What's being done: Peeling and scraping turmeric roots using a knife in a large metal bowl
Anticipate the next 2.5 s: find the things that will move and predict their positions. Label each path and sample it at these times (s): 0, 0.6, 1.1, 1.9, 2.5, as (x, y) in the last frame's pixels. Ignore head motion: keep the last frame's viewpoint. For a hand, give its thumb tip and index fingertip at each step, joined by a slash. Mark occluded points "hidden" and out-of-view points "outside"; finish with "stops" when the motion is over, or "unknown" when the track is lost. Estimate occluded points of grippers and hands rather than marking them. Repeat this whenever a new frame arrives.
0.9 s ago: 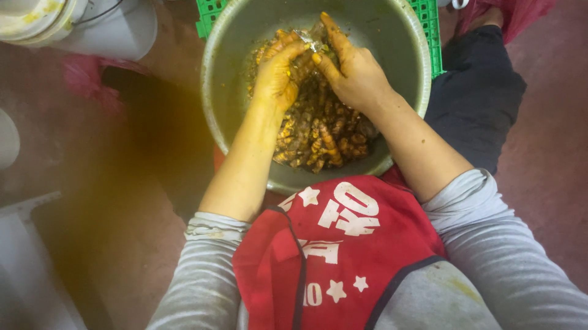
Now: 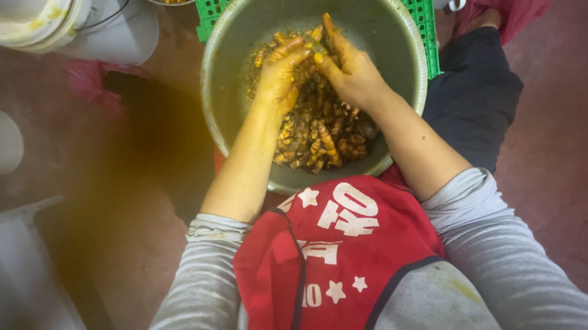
small knife: (313, 48) (319, 29) (313, 37) (321, 29) (318, 30)
left hand: (309, 53)/(303, 39) (309, 49)/(310, 36) (309, 49)/(306, 34) (312, 47)/(313, 33) (314, 49)/(315, 39)
right hand: (318, 57)/(327, 15) (325, 47)/(323, 21) (321, 51)/(327, 14) (326, 46)/(319, 29) (324, 48)/(322, 25)

